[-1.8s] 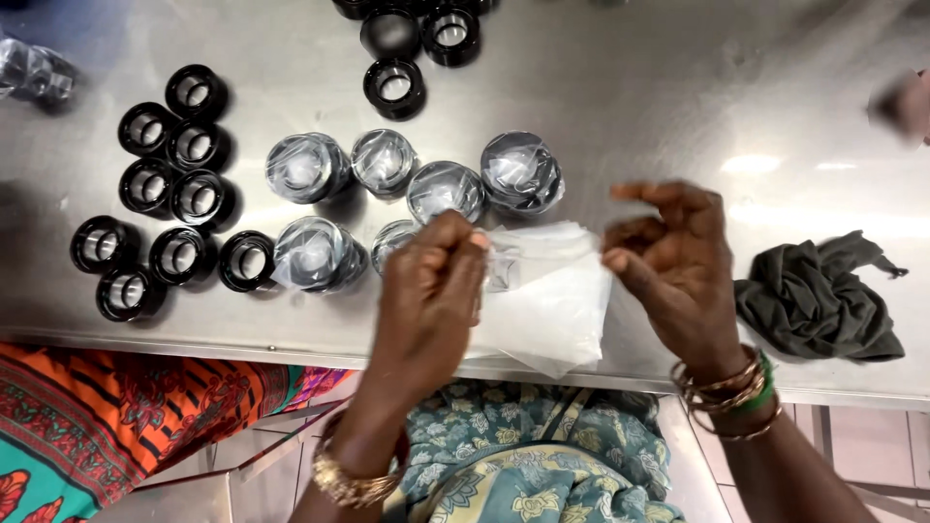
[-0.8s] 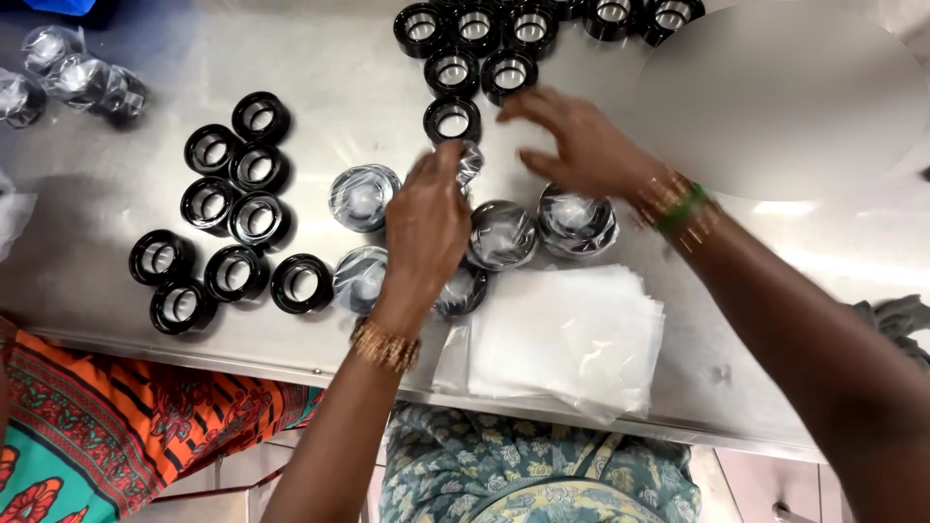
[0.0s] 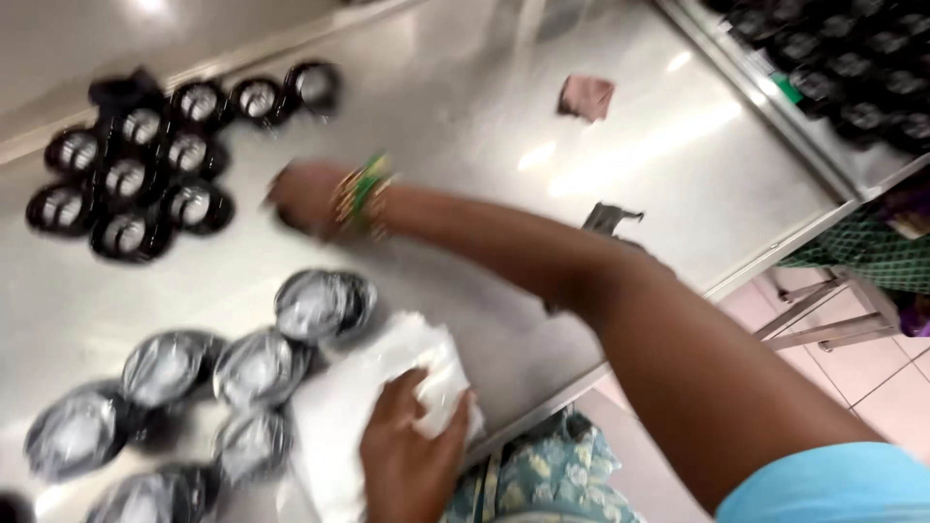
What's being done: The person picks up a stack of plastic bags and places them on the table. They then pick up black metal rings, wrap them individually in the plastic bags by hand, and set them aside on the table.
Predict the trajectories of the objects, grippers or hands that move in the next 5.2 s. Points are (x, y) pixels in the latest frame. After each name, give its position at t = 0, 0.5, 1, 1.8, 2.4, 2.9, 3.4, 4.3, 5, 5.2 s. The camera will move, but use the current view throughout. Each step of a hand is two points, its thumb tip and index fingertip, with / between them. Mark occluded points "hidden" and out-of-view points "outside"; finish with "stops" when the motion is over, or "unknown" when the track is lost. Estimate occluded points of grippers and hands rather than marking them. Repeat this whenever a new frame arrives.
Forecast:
black metal ring: (291, 203) (480, 195) (500, 277) (405, 356) (433, 341) (456, 308) (412, 333) (300, 398) (176, 337) (176, 337)
black metal ring: (193, 205) (193, 205) (193, 205) (193, 205) (193, 205) (193, 205) (193, 205) (193, 205) (227, 170) (280, 168)
clear plastic bag: hidden hidden (401, 359) (414, 368) (428, 362) (409, 357) (424, 344) (295, 390) (176, 337) (176, 337)
left hand: (456, 395)/(416, 366) (463, 377)/(432, 340) (445, 343)/(437, 368) (367, 323)/(370, 344) (434, 312)/(419, 344) (445, 344)/(425, 353) (391, 338)/(401, 356) (275, 383)/(314, 342) (299, 373)/(255, 330) (464, 385)/(423, 354)
right hand: (301, 221)/(275, 205) (477, 234)/(468, 164) (515, 249)/(475, 267) (429, 327)/(455, 300) (447, 327)/(454, 312) (480, 274)/(471, 308) (438, 314)/(444, 296) (318, 414)/(295, 402) (239, 204)/(237, 138) (287, 202)/(284, 152)

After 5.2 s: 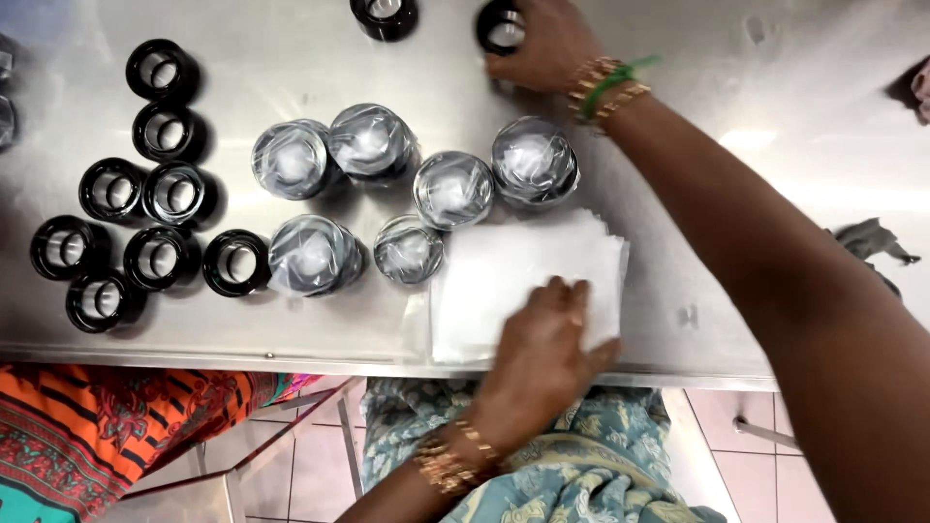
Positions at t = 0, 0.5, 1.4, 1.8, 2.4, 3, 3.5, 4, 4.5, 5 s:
black metal ring: (503, 28) (710, 174) (588, 284) (555, 282) (458, 276) (264, 117) (284, 104) stops
black metal ring: (384, 12) (384, 12) (384, 12) (384, 12) (384, 12) (381, 34) (584, 55) (675, 260) (648, 286) (582, 291)
clear plastic bag: hidden (550, 289) (572, 330) (577, 326) (446, 276) (263, 117) (284, 104) stops
clear plastic bag: hidden hidden hidden hidden hidden hidden hidden (543, 294) (551, 299) (578, 320)
left hand: (604, 331)/(571, 282) (585, 313)/(588, 321) (568, 268)/(566, 284) (578, 288)/(576, 310) (454, 201)/(484, 197) (277, 108)/(267, 77) (624, 351)/(601, 306) (586, 294)/(569, 316) (591, 314)/(570, 321) (545, 272)/(547, 301)
right hand: (493, 68)/(513, 11) (725, 158)/(684, 160) (611, 250)/(604, 255) (634, 266)/(643, 204) (487, 254)/(484, 250) (359, 56)/outside (568, 98)/(592, 22) (728, 230)/(641, 238) (695, 269)/(649, 270) (623, 277)/(597, 274)

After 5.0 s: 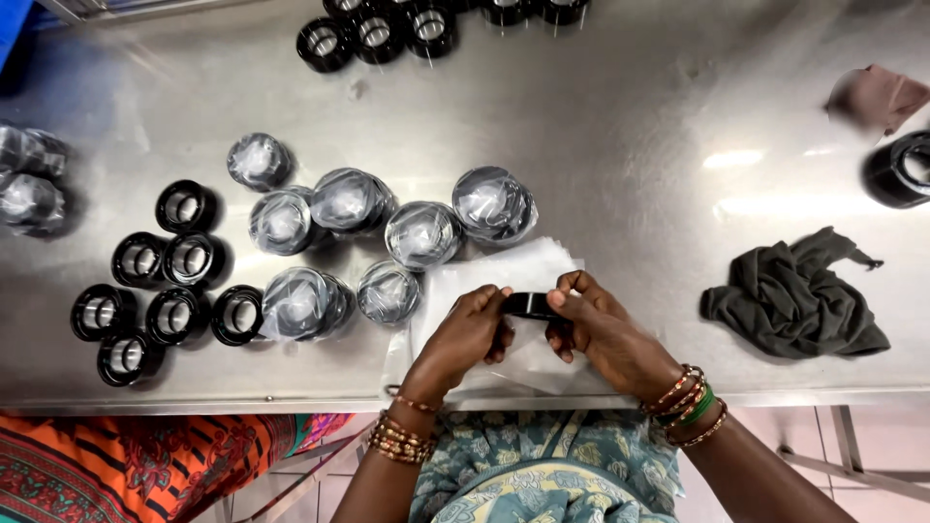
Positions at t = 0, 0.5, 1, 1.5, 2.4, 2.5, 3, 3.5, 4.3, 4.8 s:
black metal ring: (532, 305) (546, 331) (564, 367) (436, 248) (257, 175) (261, 175) (215, 170) stops
black metal ring: (561, 6) (561, 6) (561, 6) (561, 6) (561, 6) (561, 6) (561, 6) outside outside (576, 138)
clear plastic bag: (526, 331) (552, 304) (574, 322) (443, 247) (256, 175) (260, 175) (215, 170) stops
left hand: (507, 292)/(513, 320) (523, 311)/(522, 349) (535, 328)/(548, 302) (449, 254)/(439, 230) (285, 190)/(240, 144) (288, 192)/(246, 145) (272, 150)/(178, 91) (563, 365)/(523, 317) (542, 336)/(537, 331) (546, 323)/(529, 343)
right hand: (566, 288)/(551, 289) (552, 325)/(573, 247) (573, 286)/(549, 281) (545, 325)/(525, 277) (695, 260)/(682, 257) (693, 255)/(682, 253) (704, 265)/(692, 258) (674, 291)/(663, 286) (513, 1)/outside (561, 165)/(583, 107)

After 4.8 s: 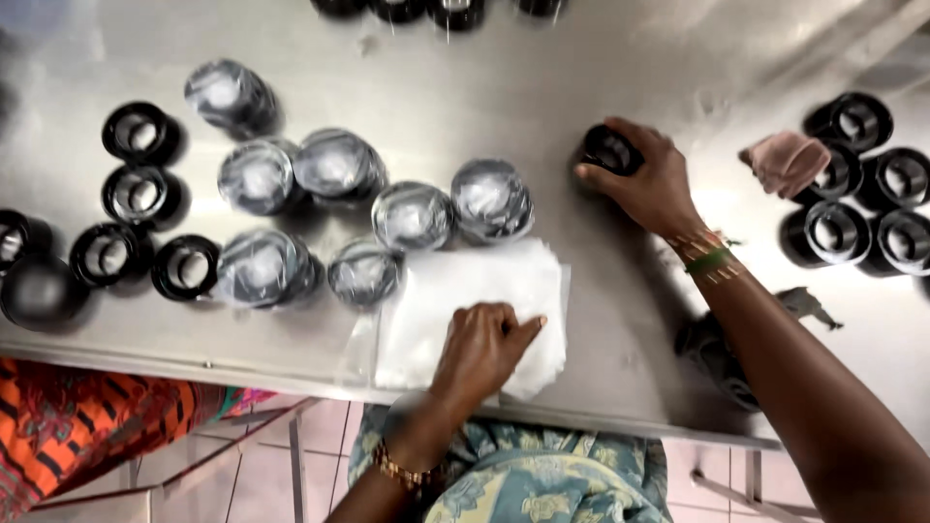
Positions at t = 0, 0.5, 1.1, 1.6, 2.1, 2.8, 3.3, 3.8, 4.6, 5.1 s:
black metal ring: (612, 151) (525, 334) (463, 414) (422, 335) (347, 281) (348, 289) stops
black metal ring: (456, 9) (456, 9) (456, 9) (456, 9) (456, 9) (531, 96) (637, 259) (531, 306) (671, 294) (600, 325)
clear plastic bag: (482, 320) (512, 353) (493, 361) (427, 332) (348, 281) (348, 289) stops
clear plastic bag: hidden hidden hidden hidden hidden hidden (489, 323) (515, 335) (490, 326) (504, 331)
left hand: (544, 329)/(521, 347) (511, 295)/(509, 324) (481, 331)/(500, 351) (444, 295)/(451, 274) (361, 300)/(368, 248) (559, 390)/(527, 335) (532, 322)/(520, 336) (504, 277)/(490, 309) (546, 339)/(543, 348) (544, 316)/(528, 309)
right hand: (582, 175)/(611, 123) (555, 293)/(552, 291) (507, 320)/(487, 289) (463, 351)/(450, 334) (484, 67)/(486, 30) (518, 125)/(535, 65) (644, 243)/(613, 225) (539, 290)/(548, 281) (710, 273)/(658, 276) (625, 295)/(585, 304)

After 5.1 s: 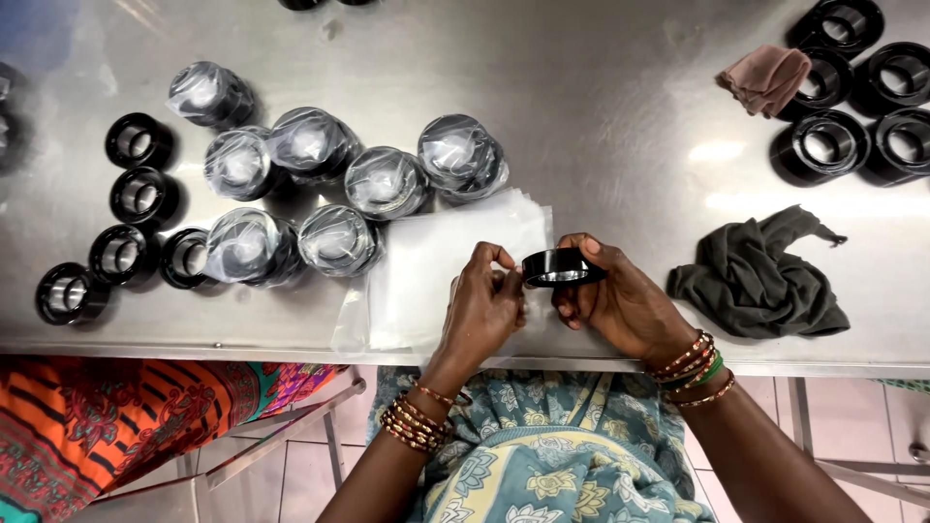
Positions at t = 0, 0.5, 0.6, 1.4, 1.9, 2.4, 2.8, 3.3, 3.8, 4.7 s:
black metal ring: (562, 267) (491, 278) (460, 284) (411, 263) (380, 251) (160, 87) (183, 114) (155, 96) stops
black metal ring: outside outside outside outside outside outside outside (436, 59) (605, 156) (500, 260)
clear plastic bag: (480, 288) (502, 295) (487, 292) (484, 275) (396, 281) (164, 80) (185, 114) (155, 96) stops
clear plastic bag: hidden hidden hidden hidden hidden hidden hidden hidden (454, 283) (503, 291)
left hand: (527, 274)/(511, 269) (491, 265)/(500, 241) (466, 264)/(472, 245) (489, 293)/(470, 252) (389, 266)/(409, 248) (193, 105)/(169, 83) (190, 151)/(174, 77) (525, 290)/(504, 267) (519, 315)/(518, 307) (491, 262)/(491, 275)
right hand: (595, 241)/(560, 256) (535, 255)/(548, 231) (546, 257)/(552, 225) (500, 314)/(487, 218) (433, 258)/(399, 251) (436, 111)/(419, 67) (360, 31)/outside (444, 104)/(435, 36) (591, 188)/(621, 126) (521, 246)/(538, 234)

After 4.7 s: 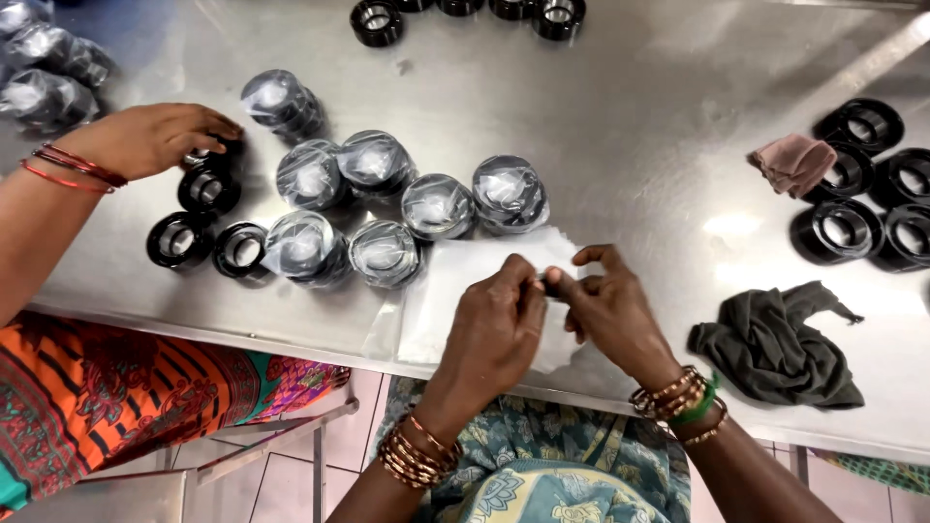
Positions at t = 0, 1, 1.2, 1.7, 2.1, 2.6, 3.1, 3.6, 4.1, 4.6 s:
black metal ring: (549, 283) (533, 258) (513, 158) (400, 89) (419, 107) stops
black metal ring: (558, 16) (558, 16) (558, 16) (539, 2) (558, 114) (619, 244) (628, 274) (565, 297) (549, 299) (525, 301)
clear plastic bag: (546, 312) (536, 261) (519, 157) (400, 85) (419, 107) stops
clear plastic bag: hidden hidden hidden hidden hidden (509, 305) (509, 309) (535, 325) (546, 312) (555, 266)
left hand: (532, 286)/(530, 298) (541, 236)/(542, 233) (529, 174)/(519, 157) (432, 134)/(424, 105) (565, 362)/(541, 311) (547, 310)/(529, 325) (547, 325)/(543, 326) (527, 290)/(527, 320) (517, 283)/(510, 322) (512, 266)/(528, 244)
right hand: (559, 277)/(572, 269) (528, 287)/(527, 280) (528, 208)/(518, 189) (514, 28)/outside (548, 149)/(561, 80) (633, 218)/(591, 223) (664, 255)/(608, 258) (589, 276)/(572, 279) (569, 295)/(593, 225) (538, 253)/(520, 218)

